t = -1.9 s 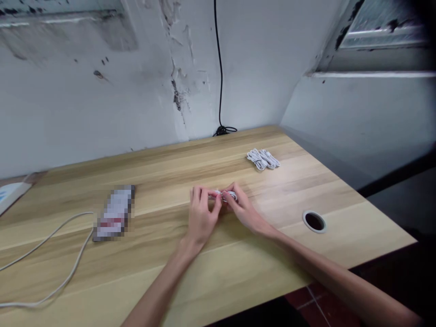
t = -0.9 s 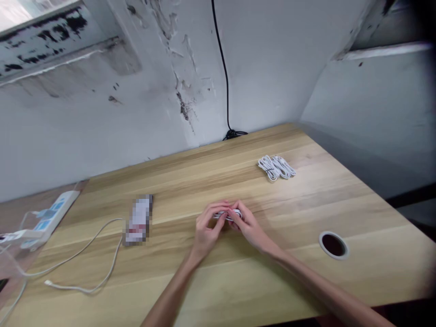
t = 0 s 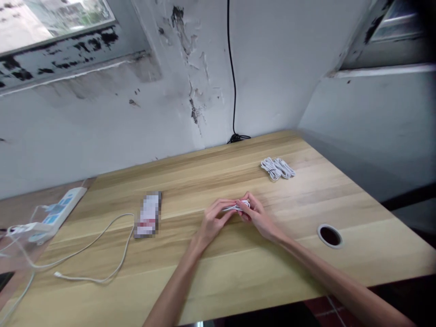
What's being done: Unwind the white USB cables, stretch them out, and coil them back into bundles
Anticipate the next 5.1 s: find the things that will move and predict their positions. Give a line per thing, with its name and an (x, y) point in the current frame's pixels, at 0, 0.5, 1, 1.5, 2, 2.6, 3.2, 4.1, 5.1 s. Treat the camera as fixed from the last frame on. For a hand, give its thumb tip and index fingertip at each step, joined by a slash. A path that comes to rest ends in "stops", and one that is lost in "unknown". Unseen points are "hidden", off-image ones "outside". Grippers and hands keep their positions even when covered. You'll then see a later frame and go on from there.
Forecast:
left hand: (235, 213)/(238, 207) (233, 214)/(237, 207) (231, 208)/(231, 203) (234, 208)/(233, 202) (234, 208)/(235, 204) (232, 205)/(233, 203) (234, 206)/(233, 203) (235, 206)/(233, 208) (236, 213)/(233, 210)

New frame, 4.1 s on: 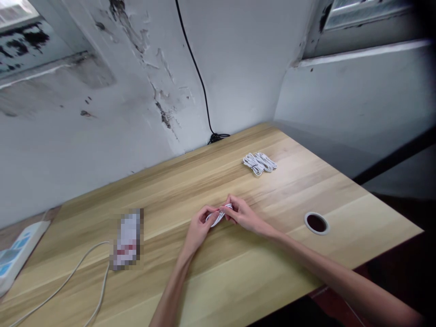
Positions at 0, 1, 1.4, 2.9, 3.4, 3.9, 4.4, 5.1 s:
right hand: (222, 207)/(227, 211) (222, 207)/(229, 210) (221, 209)/(228, 212) (220, 215)/(221, 213) (222, 211)/(223, 211) (222, 212)/(223, 212) (222, 214)/(223, 213) (226, 214)/(215, 213)

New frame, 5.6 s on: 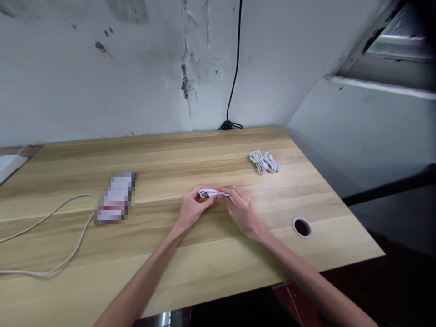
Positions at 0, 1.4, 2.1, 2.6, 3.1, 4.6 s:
white USB cable: (213, 193) (215, 194) (214, 192) (215, 189) (214, 192) (199, 179)
left hand: (216, 198)/(214, 192) (216, 196)/(216, 194) (217, 196)/(215, 193) (219, 191)/(217, 189) (218, 195)/(215, 193) (202, 180)/(198, 179)
right hand: (224, 197)/(217, 192) (224, 194)/(218, 193) (223, 192)/(218, 191) (223, 189)/(220, 188) (223, 192)/(219, 192) (233, 181)/(228, 182)

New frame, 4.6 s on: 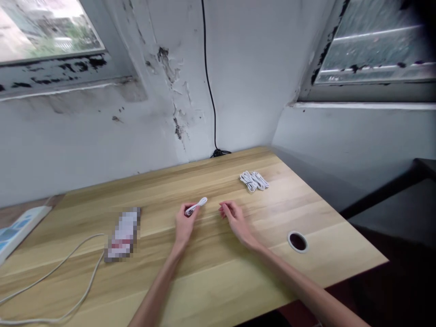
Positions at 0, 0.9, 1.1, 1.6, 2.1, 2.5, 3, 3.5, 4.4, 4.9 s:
white USB cable: (196, 206) (184, 193) stops
white USB cable: hidden hidden hidden hidden hidden hidden hidden (253, 182) (213, 217) (212, 219)
left hand: (199, 207)/(196, 207) (191, 200)/(188, 189) (188, 201)/(186, 189) (206, 220)/(210, 207) (206, 222)/(211, 212) (205, 221)/(210, 211) (205, 220)/(210, 210) (205, 219)/(210, 209) (209, 221)/(212, 211) (212, 222)/(215, 219)
right hand: (224, 205)/(221, 206) (224, 208)/(220, 209) (223, 209)/(220, 210) (222, 209)/(220, 210) (225, 210)/(224, 206) (245, 187)/(246, 184) (248, 186)/(252, 183) (247, 184)/(250, 183) (223, 218)/(223, 219) (221, 221)/(221, 222)

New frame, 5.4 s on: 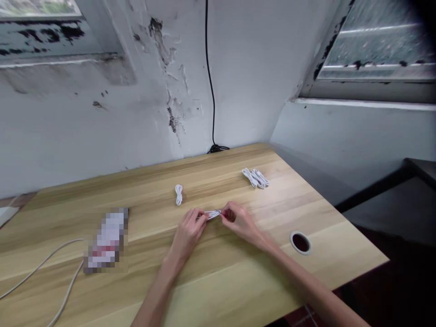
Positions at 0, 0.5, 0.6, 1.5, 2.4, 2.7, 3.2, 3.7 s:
white USB cable: (212, 214) (206, 211) (205, 212) (197, 211) (190, 216) (198, 221) (204, 221) (203, 216)
left hand: (205, 221)/(209, 221) (201, 218)/(204, 216) (200, 217)/(204, 214) (195, 211)/(198, 211) (191, 209)/(190, 200) (190, 208)/(192, 207) (191, 211)/(194, 206) (188, 213)/(189, 204)
right hand: (222, 217)/(224, 218) (224, 208)/(225, 211) (223, 209)/(224, 212) (227, 209)/(224, 210) (222, 223)/(220, 231) (227, 221)/(222, 223) (243, 205)/(245, 201) (271, 183)/(271, 184)

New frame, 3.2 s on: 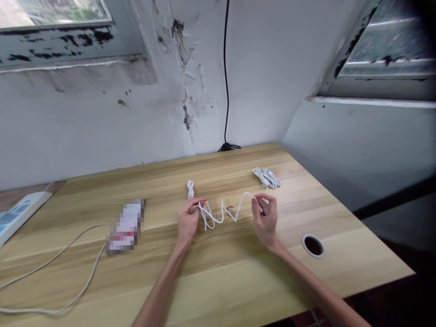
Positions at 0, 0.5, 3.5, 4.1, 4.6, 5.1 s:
white USB cable: (215, 215) (215, 210) (205, 246) (203, 265) outside outside
right hand: (255, 202)/(257, 199) (284, 182)/(284, 183) (399, 197)/(396, 188) (404, 199)/(391, 196) (323, 201)/(316, 208) (300, 249)/(283, 244)

